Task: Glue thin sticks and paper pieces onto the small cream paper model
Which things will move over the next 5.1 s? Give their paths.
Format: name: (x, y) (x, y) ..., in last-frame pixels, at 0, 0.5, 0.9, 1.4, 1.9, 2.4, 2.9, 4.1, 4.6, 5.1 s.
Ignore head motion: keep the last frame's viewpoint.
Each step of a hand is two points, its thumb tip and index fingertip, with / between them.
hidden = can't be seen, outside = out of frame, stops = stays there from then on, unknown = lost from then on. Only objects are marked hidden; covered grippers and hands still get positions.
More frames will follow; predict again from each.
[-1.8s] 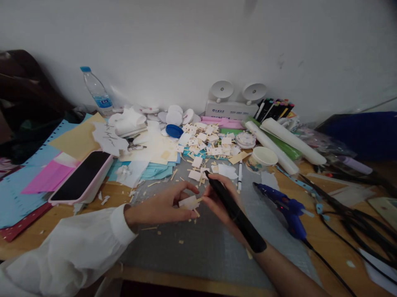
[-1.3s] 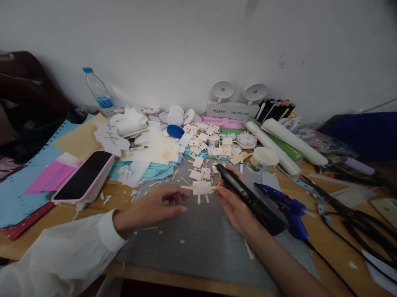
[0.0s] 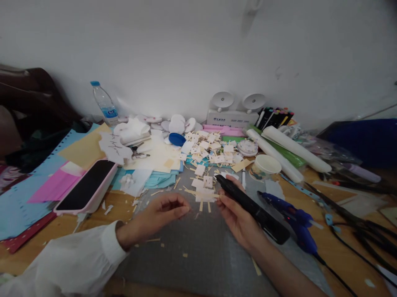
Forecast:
small cream paper model with stick limbs: (205, 195) (201, 200) (203, 196) (194, 212) (194, 212) (194, 212) (194, 212) (194, 212) (196, 214) (191, 233)
black pen-shaped tool: (252, 210) (249, 211) (250, 209) (227, 239) (241, 232) (243, 233) (243, 233) (244, 234) (245, 222) (233, 211)
left hand: (190, 209)/(188, 214) (210, 224)/(209, 223) (172, 188)/(172, 193) (168, 169)/(170, 157) (170, 174)/(177, 166) (176, 182)/(182, 176) (179, 182)/(182, 179) (175, 165)/(176, 166) (194, 220)/(195, 215) (190, 232)/(191, 225)
right hand: (223, 196)/(230, 178) (218, 200)/(224, 181) (219, 198)/(226, 180) (207, 211)/(203, 195) (217, 202)/(215, 189) (218, 202)/(215, 189) (218, 202)/(215, 190) (220, 202)/(218, 188) (221, 196)/(225, 180) unknown

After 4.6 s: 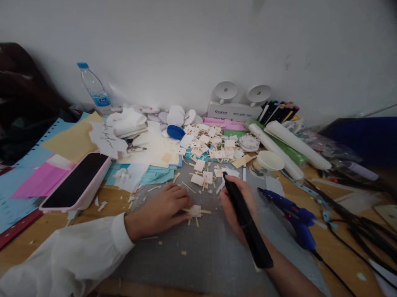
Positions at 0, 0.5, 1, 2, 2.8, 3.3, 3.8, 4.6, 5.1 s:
small cream paper model with stick limbs: (195, 211) (190, 231) stops
black pen-shaped tool: (247, 221) (234, 208) (225, 200) (232, 194) stops
thin wooden stick: (177, 177) (177, 177) (175, 176) (207, 197) (204, 202) (184, 195) (189, 201) (169, 193) (173, 192)
left hand: (194, 219)/(194, 213) (189, 231)/(190, 224) (175, 179)/(174, 180) (196, 196)/(202, 198) (193, 202)/(195, 198) (181, 197)/(180, 206) (183, 201)/(184, 211) (175, 190)/(173, 196) (177, 192)/(179, 191)

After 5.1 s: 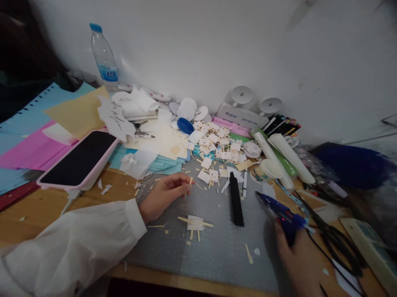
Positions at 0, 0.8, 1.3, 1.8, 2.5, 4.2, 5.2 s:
blue hot glue gun: (283, 215) (247, 194) (241, 198) (239, 197) (239, 197) (285, 213) (285, 213)
thin wooden stick: (190, 184) (196, 190) (197, 191) (197, 191) (197, 191) (195, 188) (203, 199)
left hand: (192, 185)/(192, 184) (197, 193)/(193, 194) (197, 194)/(194, 195) (197, 195)/(194, 196) (198, 195)/(195, 195) (196, 190)/(192, 191) (199, 201)/(201, 196)
right hand: (278, 224)/(283, 223) (235, 196)/(241, 193) (231, 199)/(238, 194) (230, 198)/(236, 194) (231, 198)/(237, 194) (293, 245)/(303, 235) (208, 193)/(206, 198)

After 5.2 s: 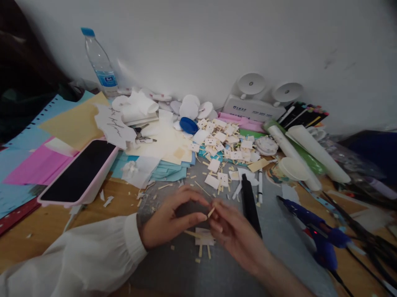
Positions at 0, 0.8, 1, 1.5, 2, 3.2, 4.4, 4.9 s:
small cream paper model with stick limbs: (204, 237) (208, 230) (208, 228) (207, 229) (207, 228) (208, 218) (206, 226) (206, 220)
thin wooden stick: (212, 212) (220, 211) (221, 212) (218, 215) (220, 217) (219, 208) (215, 216) (211, 212)
left hand: (206, 216)/(208, 209) (205, 231)/(204, 227) (206, 230)/(207, 222) (209, 233)/(207, 215) (210, 233)/(207, 220) (210, 221)/(206, 215) (211, 220)/(204, 225) (208, 216)/(204, 220)
right hand: (216, 205)/(215, 210) (223, 206)/(227, 204) (221, 209)/(227, 205) (217, 213)/(225, 209) (217, 216)/(225, 214) (214, 222)/(223, 199) (225, 222)/(222, 214) (219, 217)/(214, 214)

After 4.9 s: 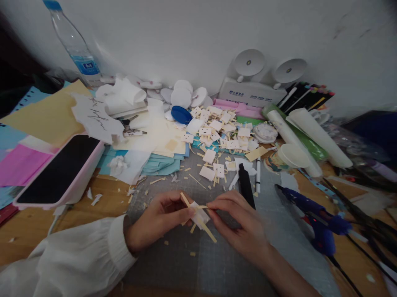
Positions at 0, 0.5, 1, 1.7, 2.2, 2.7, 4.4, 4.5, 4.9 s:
small cream paper model with stick limbs: (198, 215) (200, 214) (199, 221) (198, 224) (197, 226) (197, 212) (181, 206) stops
blue hot glue gun: (314, 214) (314, 214) (314, 214) (314, 214) (314, 214) (314, 214) (331, 211) (318, 205) (266, 181)
thin wooden stick: (203, 207) (203, 204) (203, 212) (205, 217) (209, 221) (207, 202) (192, 205) stops
left hand: (199, 211)/(196, 215) (201, 211)/(200, 215) (203, 216)/(197, 220) (201, 217)/(196, 223) (202, 219)/(194, 226) (198, 206)/(193, 213) (175, 215)/(185, 214) (175, 216)/(186, 216) (175, 212)/(188, 213)
right hand: (212, 211)/(206, 209) (210, 210)/(209, 206) (211, 213)/(209, 211) (208, 217)/(210, 209) (204, 222)/(206, 211) (199, 228)/(204, 204) (317, 231)/(321, 223) unknown

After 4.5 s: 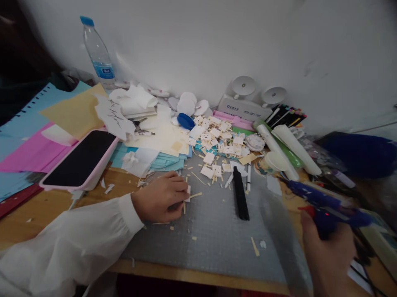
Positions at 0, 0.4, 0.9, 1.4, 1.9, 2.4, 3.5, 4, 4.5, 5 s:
small cream paper model with stick limbs: (187, 195) (187, 193) (189, 192) (189, 192) (188, 192) (188, 192) (194, 182) (199, 189) (208, 196) (201, 197)
blue hot glue gun: (295, 200) (255, 178) (230, 192) (228, 193) (230, 191) (238, 186) (265, 206) stops
thin wooden stick: (196, 195) (196, 194) (196, 194) (196, 194) (197, 194) (197, 193) (198, 172) (200, 177) (198, 188) (195, 184)
left hand: (181, 203)/(191, 204) (181, 200)/(192, 201) (182, 200)/(192, 199) (183, 200)/(191, 200) (182, 201)/(191, 200) (178, 200)/(192, 199) (192, 180)/(189, 184) (199, 198)/(193, 192) (194, 186)/(193, 192) (197, 190)/(195, 190)

